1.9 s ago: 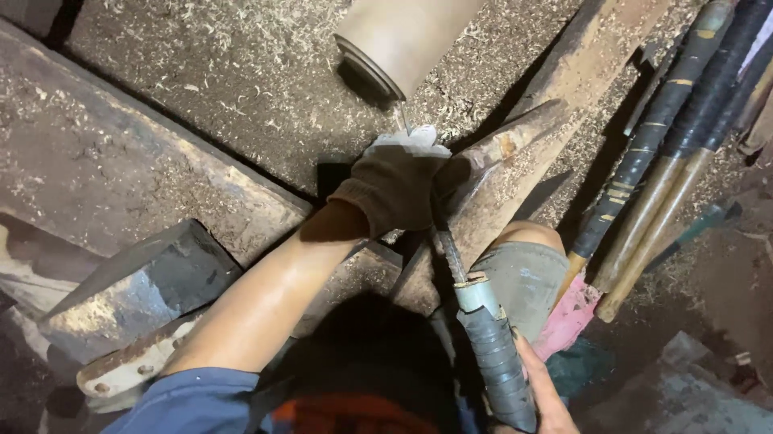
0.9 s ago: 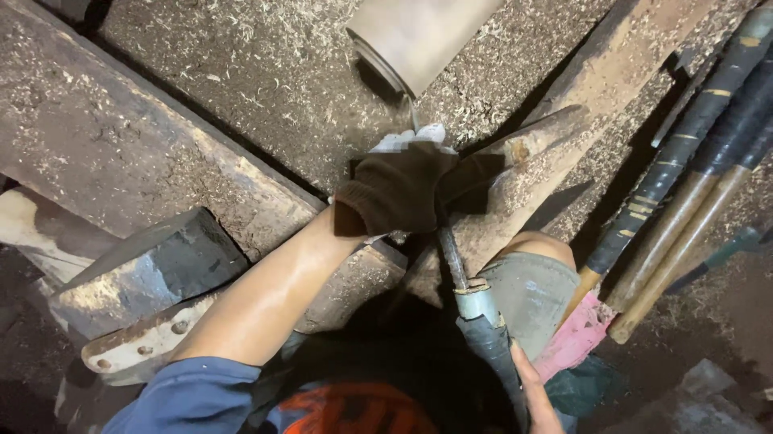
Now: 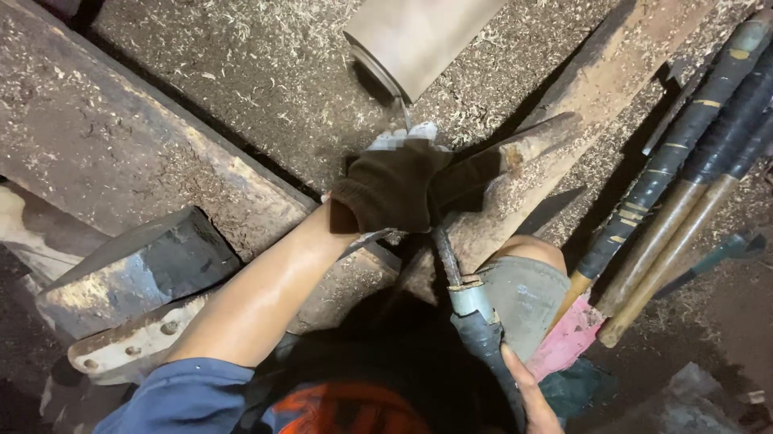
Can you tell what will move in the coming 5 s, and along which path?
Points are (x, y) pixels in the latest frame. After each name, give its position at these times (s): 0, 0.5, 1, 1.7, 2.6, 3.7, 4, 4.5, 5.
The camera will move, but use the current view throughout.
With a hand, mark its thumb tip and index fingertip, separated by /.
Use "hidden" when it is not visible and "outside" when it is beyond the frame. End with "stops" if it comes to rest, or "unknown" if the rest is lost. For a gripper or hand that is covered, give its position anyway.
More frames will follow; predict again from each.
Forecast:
turning chisel with grey taped handle and pale ferrule: (482, 338) (483, 329) (489, 328) (503, 331) (486, 330) (486, 327) (485, 325) (486, 320) (481, 316)
notched wooden tool rest bar with holes: (344, 241) (339, 238) (337, 241) (309, 229) (311, 231) (308, 234) (313, 231) (312, 230) (301, 238)
left hand: (446, 196)/(451, 173) (444, 193)/(448, 167) (433, 201)/(440, 167) (439, 185)/(443, 178) (441, 170)/(475, 150) (451, 173)/(460, 159) (438, 176)/(463, 148) (429, 177)/(427, 159) (441, 185)/(451, 163)
right hand: (491, 406)/(504, 352) (510, 384)/(507, 345) (508, 394)/(510, 344) (520, 411)/(533, 336) (498, 411)/(510, 340) (500, 409)/(511, 332) (498, 414)/(508, 332) (509, 401)/(509, 331) (495, 400)/(501, 323)

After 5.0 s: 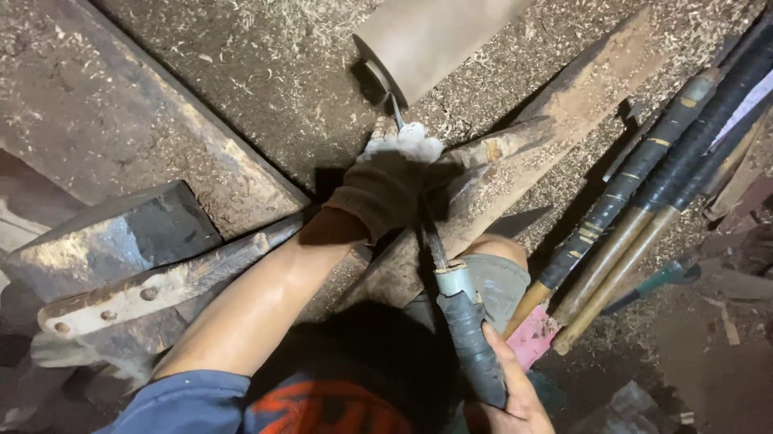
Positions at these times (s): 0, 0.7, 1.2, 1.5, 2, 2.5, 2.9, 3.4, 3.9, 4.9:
notched wooden tool rest bar with holes: (300, 224) (295, 223) (291, 224) (289, 226) (288, 228) (288, 226) (290, 220) (281, 226) (286, 230) (282, 221)
left hand: (441, 188)/(452, 170) (432, 166)/(434, 155) (437, 192)/(442, 171) (433, 180)/(427, 164) (428, 185)/(423, 158) (425, 172)/(417, 159) (415, 158)/(410, 158) (427, 178)/(418, 157) (420, 196)/(420, 156) (424, 166)/(414, 147)
right hand: (470, 404)/(482, 329) (482, 405)/(486, 330) (479, 400)/(483, 322) (472, 398)/(480, 324) (485, 402)/(490, 329) (477, 390)/(485, 319) (465, 391)/(479, 320) (483, 387)/(486, 319) (467, 386)/(481, 320) (474, 367)/(481, 306)

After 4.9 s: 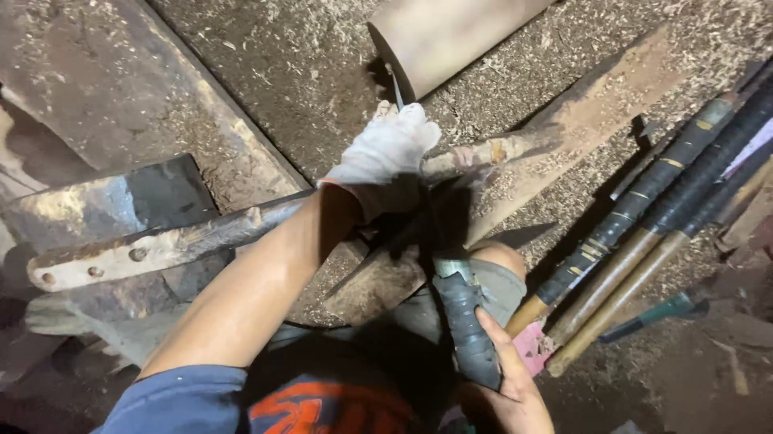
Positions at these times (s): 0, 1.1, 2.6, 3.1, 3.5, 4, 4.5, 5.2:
turning chisel with grey taped handle and pale ferrule: (460, 304) (469, 309) (758, 223) outside stops
pale blue measuring ruler: (751, 147) (751, 147) (751, 147) (751, 147) (725, 207) (541, 79) (358, 89) (372, 90)
notched wooden tool rest bar with holes: (292, 207) (289, 207) (269, 172) (351, 204) stops
left hand: (433, 165)/(425, 147) (444, 152)/(432, 142) (257, 190)/(241, 165) (398, 103)/(348, 83) (416, 69)/(351, 27) (354, 76)/outside (333, 106)/(322, 87) (340, 104)/(328, 87)
right hand: (467, 374)/(479, 314) (476, 357)/(477, 320) outside (644, 256)/(647, 251) (635, 264)/(637, 259) (603, 181)/(632, 165) (514, 30)/outside outside

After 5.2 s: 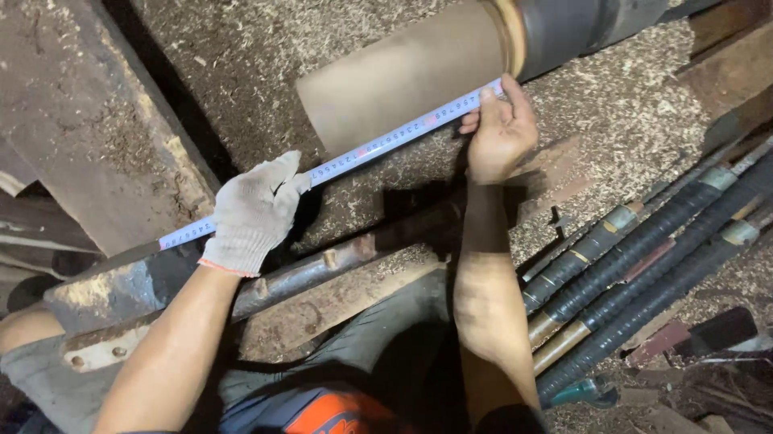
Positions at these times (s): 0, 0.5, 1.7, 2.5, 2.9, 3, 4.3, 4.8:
pale blue measuring ruler: (338, 165) (334, 165) (328, 163) (410, 64) hidden hidden (344, 69) (331, 80)
left hand: (305, 179)/(293, 158) (298, 179)/(290, 156) (282, 173)/(288, 145) (204, 135)/(187, 115) (282, 119)/(323, 111) (287, 119)/(321, 105) (353, 131)/(375, 139) (335, 132)/(362, 140)
right hand: (487, 93)/(504, 74) (491, 91)/(507, 75) (506, 82)/(514, 65) (456, 116)/(453, 112) unknown

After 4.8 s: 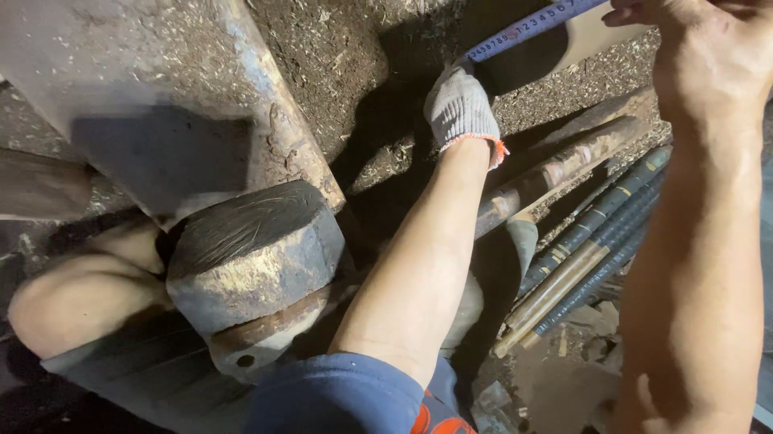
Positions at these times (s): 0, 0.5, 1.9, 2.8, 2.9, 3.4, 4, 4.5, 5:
turning chisel with glossy black wrapped wooden handle: (653, 230) (653, 230) (653, 230) (726, 427) outside (532, 352) (558, 358) (542, 334) (550, 318)
pale blue measuring ruler: (562, 12) hidden (630, 270) (622, 265) stops
notched wooden tool rest bar with holes: (483, 217) (483, 217) (469, 228) (517, 217) (526, 216) (483, 222) (419, 210) (423, 200) (446, 197)
left hand: (450, 64)/(464, 79) (504, 95)/(463, 30) (445, 208)/(429, 144) (491, 223)/(513, 165) (497, 224)/(520, 166) (445, 232)/(470, 165) (537, 189)/(562, 170) (524, 186)/(527, 166) (529, 177)/(523, 158)

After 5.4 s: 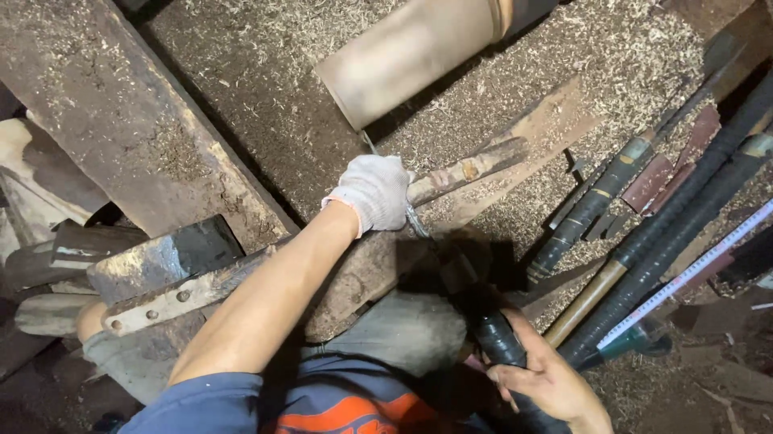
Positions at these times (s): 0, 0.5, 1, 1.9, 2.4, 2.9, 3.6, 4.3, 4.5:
turning chisel with glossy black wrapped wooden handle: (493, 328) (479, 335) (459, 346) (502, 329) (485, 343) (459, 349) (494, 339) (482, 346) (469, 349)
notched wooden tool rest bar with holes: (320, 231) (317, 237) (321, 240) (316, 251) (320, 251) (316, 253) (306, 259) stops
left hand: (402, 203)/(400, 191) (399, 210)/(398, 193) (402, 213)/(401, 190) (407, 213)/(402, 205) (409, 213)/(399, 204) (411, 217)/(405, 200) (399, 221)/(395, 209) (401, 219)/(400, 206) (409, 221)/(408, 204)
right hand: (492, 376)/(493, 306) (477, 382)/(478, 309) (450, 391)/(466, 314) (512, 388)/(503, 303) (486, 400)/(490, 314) (457, 397)/(472, 325) (503, 384)/(504, 307) (485, 390)/(491, 318) (469, 396)/(481, 324)

